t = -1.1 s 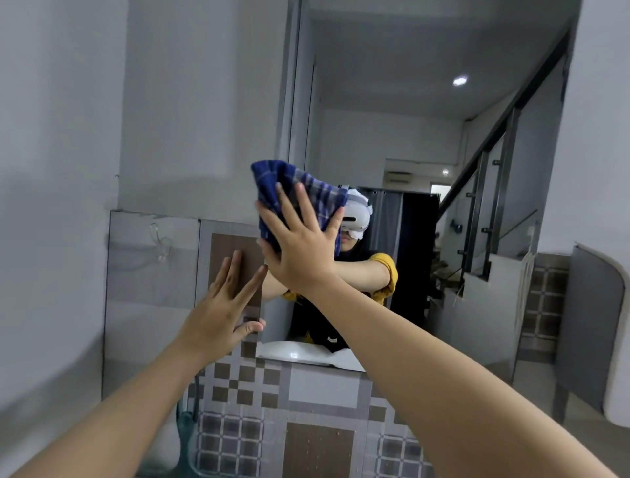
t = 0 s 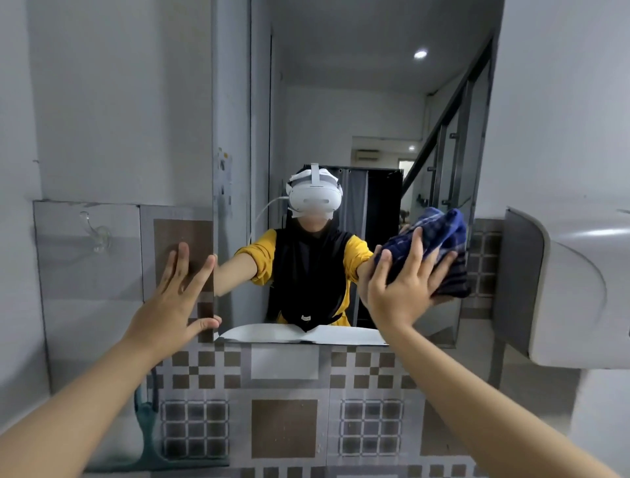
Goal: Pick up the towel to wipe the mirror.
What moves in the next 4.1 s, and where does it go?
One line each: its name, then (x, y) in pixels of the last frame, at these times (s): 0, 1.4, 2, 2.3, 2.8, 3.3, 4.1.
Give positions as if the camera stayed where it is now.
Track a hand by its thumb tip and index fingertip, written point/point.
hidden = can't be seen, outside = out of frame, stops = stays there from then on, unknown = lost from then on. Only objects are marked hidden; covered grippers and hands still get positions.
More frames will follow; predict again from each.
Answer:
blue plaid towel: (425, 252) (363, 256) (403, 291) (320, 286) (260, 318) (357, 316) (423, 463)
left hand: (222, 322)/(210, 253) (220, 338)/(217, 301) (223, 337)/(218, 303) (216, 348)/(204, 298) (206, 349)/(189, 306) (208, 364)/(188, 306) (362, 443)/(318, 355)
right hand: (387, 251)/(416, 230) (345, 295)/(334, 262) (364, 311)/(384, 283) (281, 313)/(291, 283) (247, 355)/(233, 332) (341, 355)/(331, 323) outside/(411, 411)

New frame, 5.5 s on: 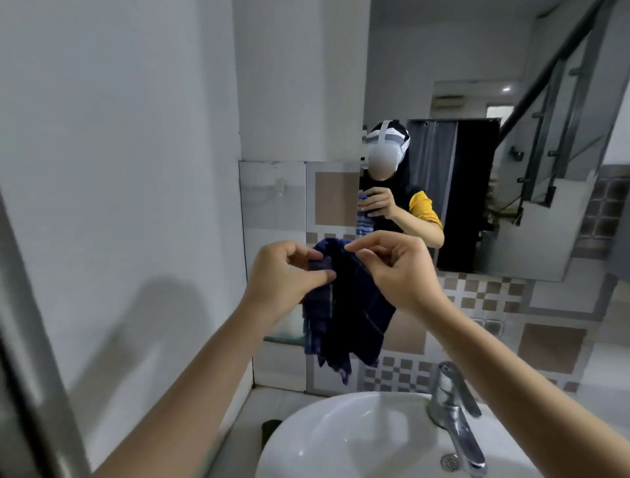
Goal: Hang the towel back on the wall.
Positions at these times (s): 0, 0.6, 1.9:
blue plaid towel: (345, 304) (277, 196) (274, 210)
left hand: (336, 273)/(324, 258) (251, 166)/(261, 159) (256, 180)/(260, 175)
right hand: (358, 250)/(345, 250) (284, 170)/(287, 151) (286, 178)/(287, 175)

